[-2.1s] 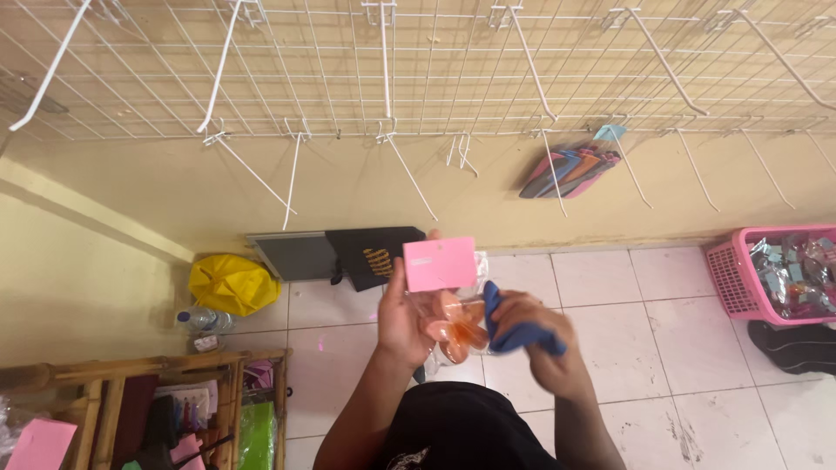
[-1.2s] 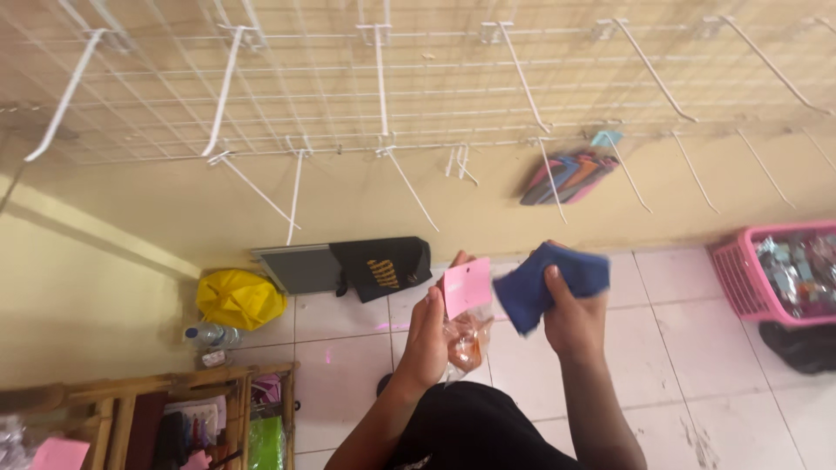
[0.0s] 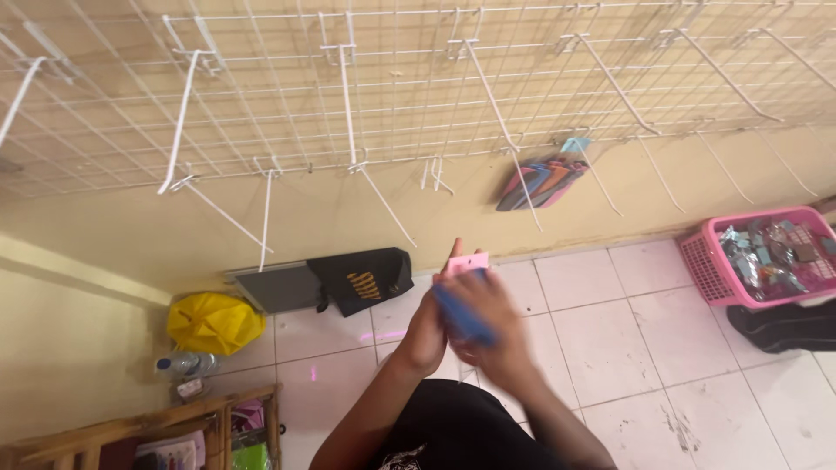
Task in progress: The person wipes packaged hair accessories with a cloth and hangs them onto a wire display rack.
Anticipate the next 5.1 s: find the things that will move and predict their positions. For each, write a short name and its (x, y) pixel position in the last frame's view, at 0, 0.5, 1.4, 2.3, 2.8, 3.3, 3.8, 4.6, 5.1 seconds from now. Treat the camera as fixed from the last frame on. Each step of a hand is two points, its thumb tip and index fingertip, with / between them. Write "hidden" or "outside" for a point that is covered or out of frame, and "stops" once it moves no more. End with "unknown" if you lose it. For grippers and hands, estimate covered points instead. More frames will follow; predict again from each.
packaged orange flower hair clip with pink card: (464, 272) (446, 289) (427, 279) (473, 279) (417, 297) (421, 302) (408, 307) (429, 268) (311, 349)
blue cloth: (464, 313) (473, 336) (490, 383) (491, 373) (484, 365) (488, 367) (487, 369) (433, 332) (334, 340)
left hand: (434, 272)/(459, 242) (408, 263)/(439, 236) (372, 252)/(398, 218) (418, 272)/(461, 264) (367, 290)/(410, 257) (365, 283)/(417, 254) (348, 290)/(406, 269) (400, 281)/(429, 248) (275, 352)/(291, 303)
right hand: (477, 322)/(460, 284) (478, 350)/(452, 337) (508, 407)/(465, 380) (527, 367)/(503, 330) (516, 358)/(484, 326) (516, 365)/(484, 339) (507, 372)/(473, 349) (420, 345)/(418, 294) (344, 354)/(297, 317)

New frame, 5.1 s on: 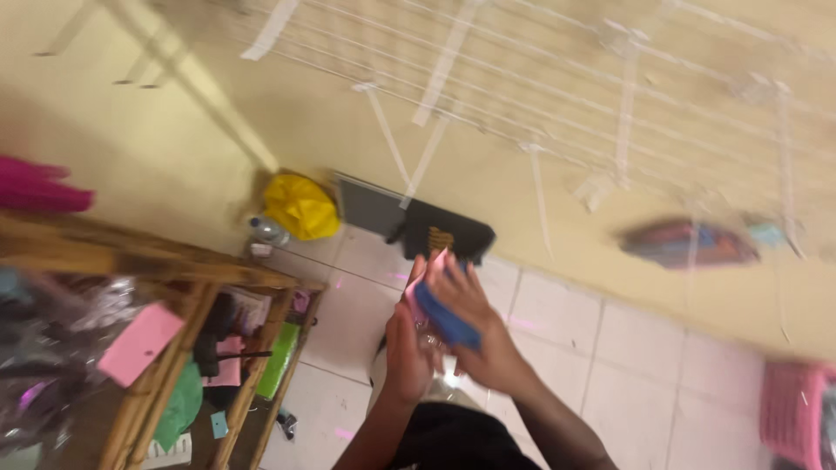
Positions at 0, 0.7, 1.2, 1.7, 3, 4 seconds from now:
packaged orange flower hair clip with pink card: (423, 313) (378, 338) (413, 371) (448, 391) (544, 387) (568, 367)
blue cloth: (447, 317) (384, 319) (440, 337) (470, 373) (636, 444) (552, 429)
left hand: (395, 301)/(421, 259) (335, 301)/(382, 260) (378, 329)/(440, 285) (460, 365)/(480, 311) (523, 319)/(567, 312) (538, 340)/(574, 307)
right hand: (446, 333)/(426, 278) (388, 333)/(366, 281) (428, 344)/(443, 290) (454, 378)/(469, 316) (651, 455)/(656, 416) (527, 437)/(540, 407)

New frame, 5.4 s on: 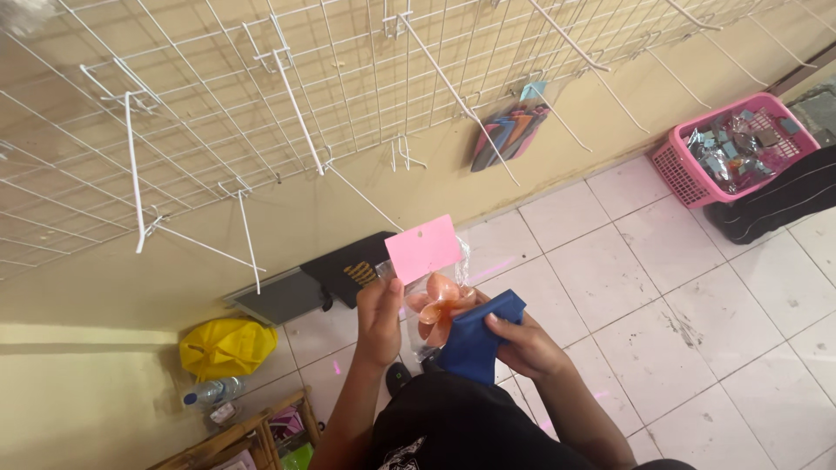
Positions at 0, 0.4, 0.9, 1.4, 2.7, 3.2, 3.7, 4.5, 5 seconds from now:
packaged orange flower hair clip with pink card: (431, 281) (412, 279) (451, 264) (459, 313) (409, 307) (419, 269) (452, 268) (458, 305) (436, 266)
blue cloth: (479, 337) (495, 311) (453, 303) (479, 290) (458, 259) (433, 315) (461, 302) (468, 279) (481, 334)
left hand: (396, 281)/(418, 274) (373, 281)/(405, 266) (431, 283)/(463, 277) (436, 290)/(477, 274) (360, 296)/(397, 281) (366, 307)/(418, 266) (421, 291)/(462, 287) (434, 290)/(460, 264) (394, 266)/(416, 226)
right hand: (491, 316)/(461, 294) (493, 295)/(495, 247) (456, 311)/(442, 264) (479, 303)/(466, 247) (452, 254)/(430, 241) (440, 333)/(400, 315) (473, 312)/(431, 274) (463, 283)/(444, 242) (471, 363)/(461, 355)

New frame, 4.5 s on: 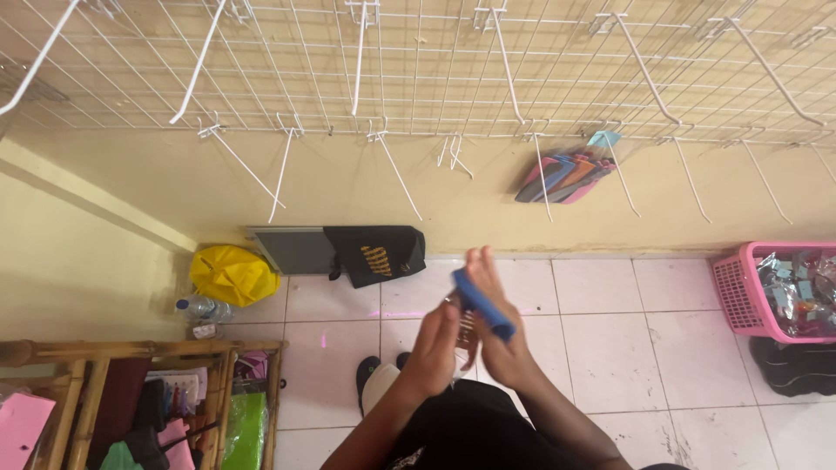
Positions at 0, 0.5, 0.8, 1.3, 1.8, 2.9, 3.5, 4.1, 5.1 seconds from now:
packaged orange flower hair clip with pink card: (462, 326) (455, 280) (466, 298) (422, 283) (435, 305) (447, 291) (489, 296) (472, 288) (381, 279)
blue cloth: (482, 305) (474, 363) (517, 314) (476, 363) (490, 352) (459, 331) (494, 339) (472, 341) (436, 349)
left hand: (445, 303)/(479, 289) (416, 265)/(451, 236) (416, 272)/(456, 245) (377, 271)/(403, 233) (392, 274)/(420, 248) (415, 279)/(448, 259) (466, 302)/(498, 289) (444, 292)/(476, 264) (323, 285)/(340, 242)
right hand: (476, 308)/(472, 261) (454, 388)/(448, 376) (513, 308)/(504, 286) (479, 379)/(463, 376) (486, 339)/(470, 317) (451, 352)/(444, 325) (475, 352)/(482, 321) (471, 350)/(463, 329) (438, 399)/(428, 383)

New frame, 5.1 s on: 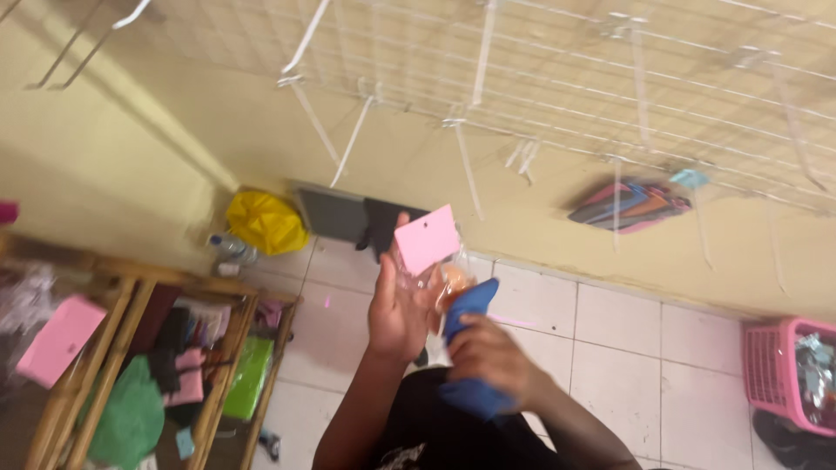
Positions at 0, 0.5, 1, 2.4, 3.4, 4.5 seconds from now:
packaged orange flower hair clip with pink card: (435, 264) (438, 253) (444, 256) (449, 299) (438, 294) (455, 252)
blue cloth: (470, 347) (454, 335) (429, 326) (448, 388) (458, 368) (441, 330)
left hand: (380, 253)/(404, 217) (395, 235)/(434, 207) (403, 228)/(443, 212) (438, 277)/(441, 258) (412, 267)/(443, 271) (423, 216)/(467, 242)
right hand: (460, 395)/(454, 377) (442, 365)/(437, 349) (415, 341)/(406, 322) (496, 380)/(467, 355) (488, 372)/(464, 346) (416, 337)/(420, 312)

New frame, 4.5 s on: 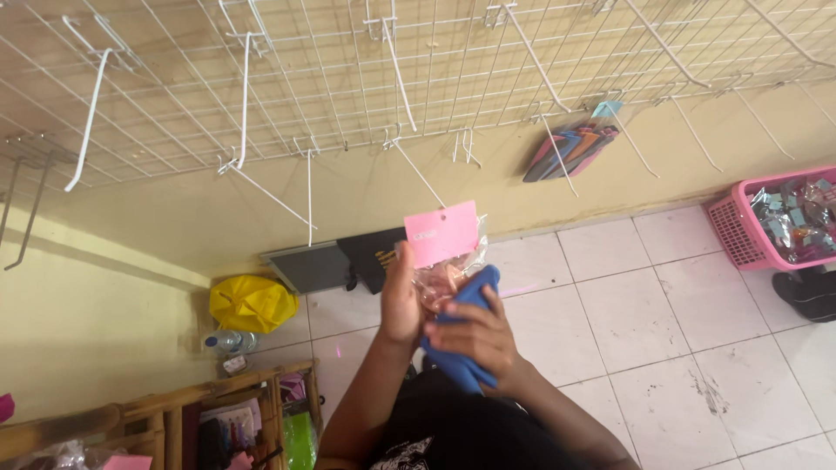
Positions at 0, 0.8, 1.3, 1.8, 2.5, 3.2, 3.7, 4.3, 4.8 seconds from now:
packaged orange flower hair clip with pink card: (445, 258) (453, 275) (535, 213) (483, 254) (421, 311) (386, 288) (438, 267) (404, 292) (226, 122)
blue cloth: (464, 333) (520, 283) (592, 251) (538, 279) (489, 328) (473, 345) (443, 317) (478, 298) (348, 162)
left hand: (402, 239)/(451, 244) (405, 250)/(447, 227) (453, 298)/(437, 239) (417, 305)/(411, 316) (395, 295)/(421, 288) (327, 284)/(367, 275) (410, 304)/(437, 292) (338, 291)/(387, 259) (155, 84)/(169, 74)
right hand: (445, 350)/(439, 326) (533, 262)/(497, 254) (637, 227)/(596, 206) (573, 249)/(540, 234) (495, 300)/(466, 297) (480, 317)/(454, 316) (435, 337)/(423, 302) (495, 265)/(454, 263) (356, 153)/(297, 103)

